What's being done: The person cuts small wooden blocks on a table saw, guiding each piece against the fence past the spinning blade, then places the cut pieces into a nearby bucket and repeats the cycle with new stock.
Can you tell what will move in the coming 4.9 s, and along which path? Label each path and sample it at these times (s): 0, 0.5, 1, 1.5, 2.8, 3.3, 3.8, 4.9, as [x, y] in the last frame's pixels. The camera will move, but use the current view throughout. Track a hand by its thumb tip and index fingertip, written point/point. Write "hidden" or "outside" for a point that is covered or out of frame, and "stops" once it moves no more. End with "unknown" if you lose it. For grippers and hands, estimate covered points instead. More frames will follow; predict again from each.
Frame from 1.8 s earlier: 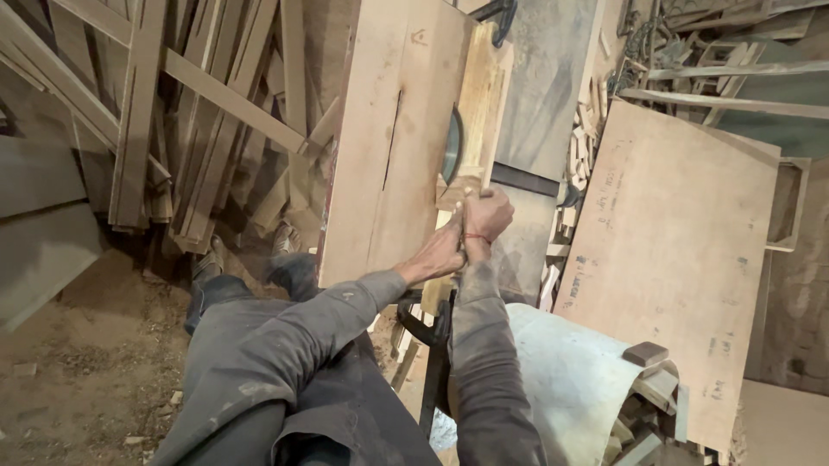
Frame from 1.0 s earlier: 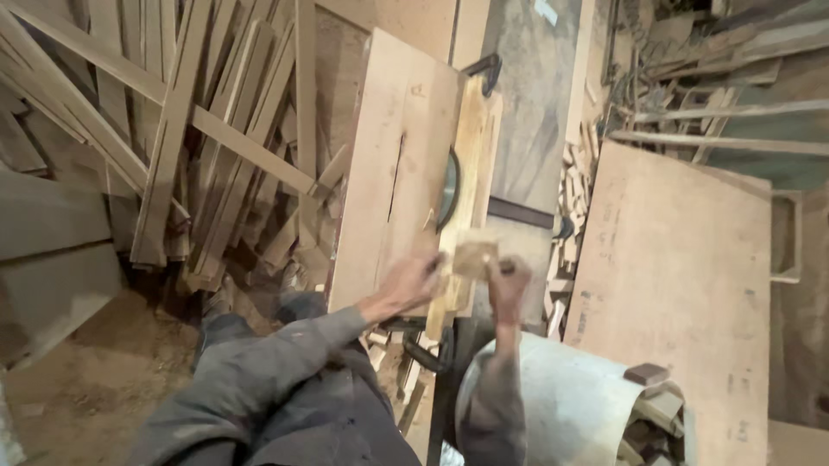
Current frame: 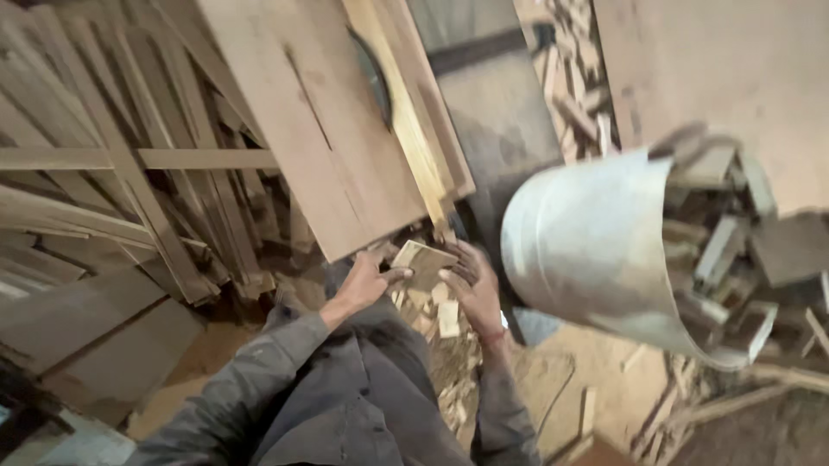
light wooden block: [422, 265] [418, 286] [410, 314] [419, 324] hidden hidden hidden hidden
square brown wooden block with a dark face: [789, 249] [789, 249] hidden hidden [762, 240] [553, 272] [461, 261] [418, 288]
left hand: [405, 275]/[400, 263] [381, 286]/[402, 274] [395, 298]/[402, 291] [362, 283]/[369, 279] [334, 268]/[340, 264] [421, 269]/[434, 257] [426, 251]/[437, 225] [407, 272]/[398, 256]
right hand: [446, 274]/[450, 252] [432, 302]/[433, 288] [428, 324]/[423, 313] [430, 333]/[436, 320] [758, 237]/[795, 236] [547, 287]/[551, 299] [474, 271]/[485, 276] [455, 268]/[443, 257]

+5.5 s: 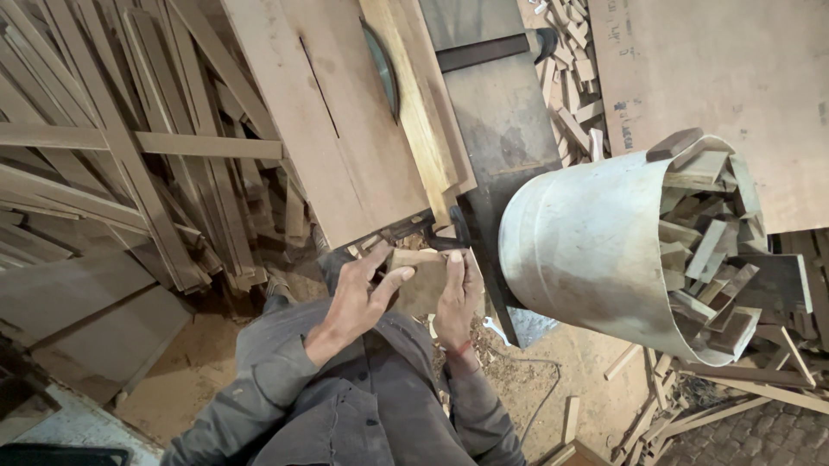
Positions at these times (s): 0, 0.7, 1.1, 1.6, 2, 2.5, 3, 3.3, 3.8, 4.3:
square brown wooden block with a dark face: [420, 276] [414, 278] [407, 287] [397, 262] [408, 258] [412, 258] [422, 267] [428, 226] [432, 147] [431, 148]
left hand: [405, 271]/[395, 255] [391, 270]/[382, 241] [392, 265]/[387, 249] [373, 248]/[371, 246] [379, 267]/[378, 249] [378, 270]/[386, 244] [373, 276]/[401, 261] [365, 244]/[374, 210] [433, 184]/[427, 156] [450, 190]/[432, 155]
right hand: [457, 256]/[436, 258] [456, 264]/[437, 262] [453, 257]/[434, 258] [419, 281]/[416, 261] [435, 266]/[437, 248] [453, 260]/[446, 238] [458, 254]/[436, 249] [456, 227]/[449, 218] [447, 146]/[454, 139] [444, 151]/[457, 149]

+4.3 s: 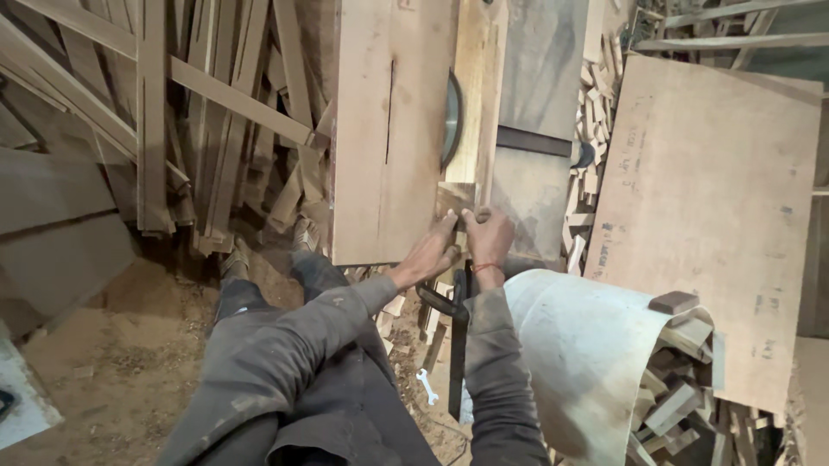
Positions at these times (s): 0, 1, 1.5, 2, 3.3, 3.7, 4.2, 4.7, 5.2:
square brown wooden block with a dark face: [455, 203] [466, 233] [456, 210] [457, 200] [464, 158] [465, 138] [498, 115] [417, 260] [415, 98]
left hand: [457, 249]/[454, 210] [466, 271]/[441, 214] [455, 259]/[457, 222] [459, 253]/[458, 212] [472, 219]/[466, 168] [474, 207]/[478, 166] [420, 246]/[427, 215] [400, 263]/[423, 237] [413, 95]/[401, 78]
right hand: [464, 211]/[476, 214] [464, 239]/[470, 231] [464, 220]/[477, 222] [466, 207]/[483, 210] [473, 160]/[487, 166] [473, 141]/[489, 147] [507, 115]/[523, 120] [430, 267]/[425, 255] [459, 266]/[463, 249]

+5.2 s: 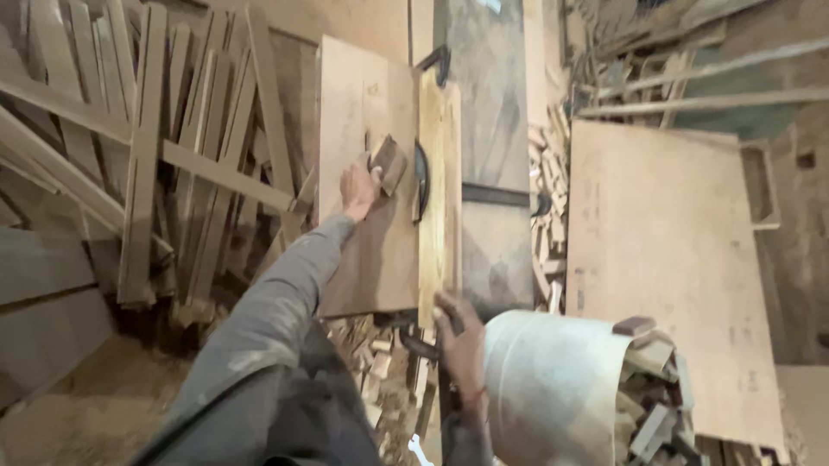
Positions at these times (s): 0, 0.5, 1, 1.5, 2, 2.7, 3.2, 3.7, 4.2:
square brown wooden block with a dark face: [387, 164] [401, 287] [437, 269] [437, 263] [435, 255] [437, 228] [434, 220] [435, 207] [436, 194]
left hand: [385, 161]/[374, 148] [375, 277]/[379, 270] [415, 283]/[422, 255] [422, 288]/[427, 268] [430, 299]/[430, 271] [438, 269]/[435, 227] [439, 273]/[443, 233] [441, 261]/[442, 224] [436, 278]/[442, 252]
right hand: [438, 310]/[440, 294] [437, 315]/[445, 302] [442, 278]/[447, 278] [442, 266]/[452, 269] [440, 260]/[451, 261] [444, 230]/[454, 232] [443, 222]/[454, 223] [443, 208]/[456, 207] [440, 190]/[456, 192]

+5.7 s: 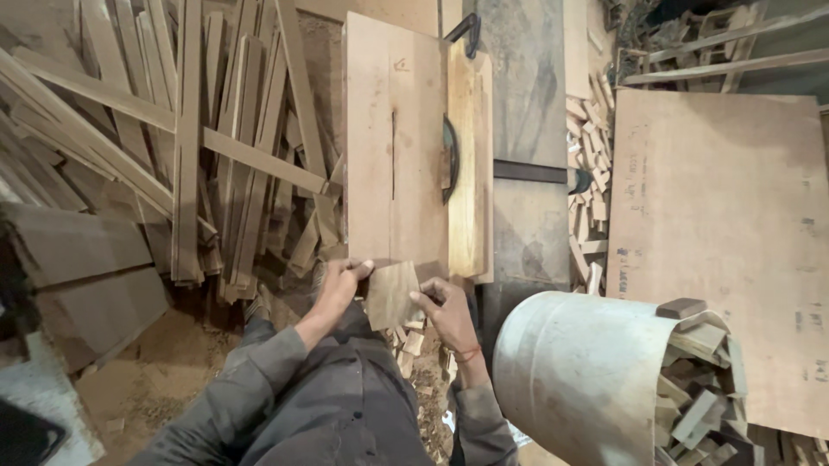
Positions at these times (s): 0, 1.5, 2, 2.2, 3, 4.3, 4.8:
square brown wooden block with a dark face: [392, 295] [381, 303] [369, 315] [369, 323] [369, 332] [418, 139] [423, 285]
left hand: [370, 263]/[373, 276] [357, 288]/[361, 287] [348, 276]/[352, 297] [344, 282]/[355, 299] [353, 310]/[361, 302] [412, 128]/[410, 103] [400, 285]/[406, 266]
right hand: [413, 295]/[417, 297] [402, 305]/[403, 304] [392, 317]/[390, 318] [391, 331]/[389, 327] [392, 341]/[386, 338] [418, 344]/[417, 331] [432, 316]/[437, 303]

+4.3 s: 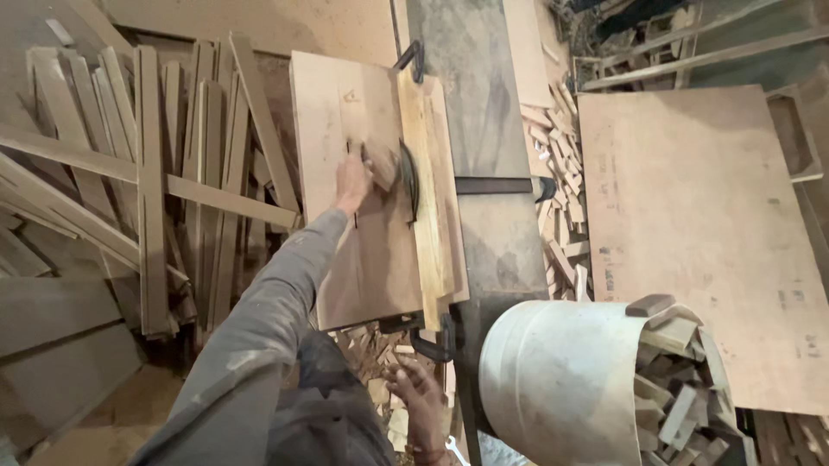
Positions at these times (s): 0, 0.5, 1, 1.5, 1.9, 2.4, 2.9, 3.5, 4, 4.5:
square brown wooden block with a dark face: [380, 166] [399, 311] [433, 267] [436, 259] [434, 235] [435, 220] [434, 213] [434, 204] [463, 229] [418, 302]
left hand: [372, 156]/[368, 132] [376, 313]/[380, 293] [406, 307]/[423, 278] [447, 304]/[437, 264] [448, 287]/[435, 246] [451, 271]/[437, 228] [456, 261]/[434, 218] [453, 254]/[446, 217] [408, 269]/[408, 253] [406, 293]/[406, 292]
right hand: [400, 372]/[399, 358] [410, 342]/[415, 327] [447, 278]/[451, 270] [447, 266]/[456, 263] [448, 239]/[457, 235] [446, 224]/[457, 220] [443, 215]/[455, 211] [445, 205]/[454, 199] [481, 233]/[487, 230] [451, 289]/[439, 281]

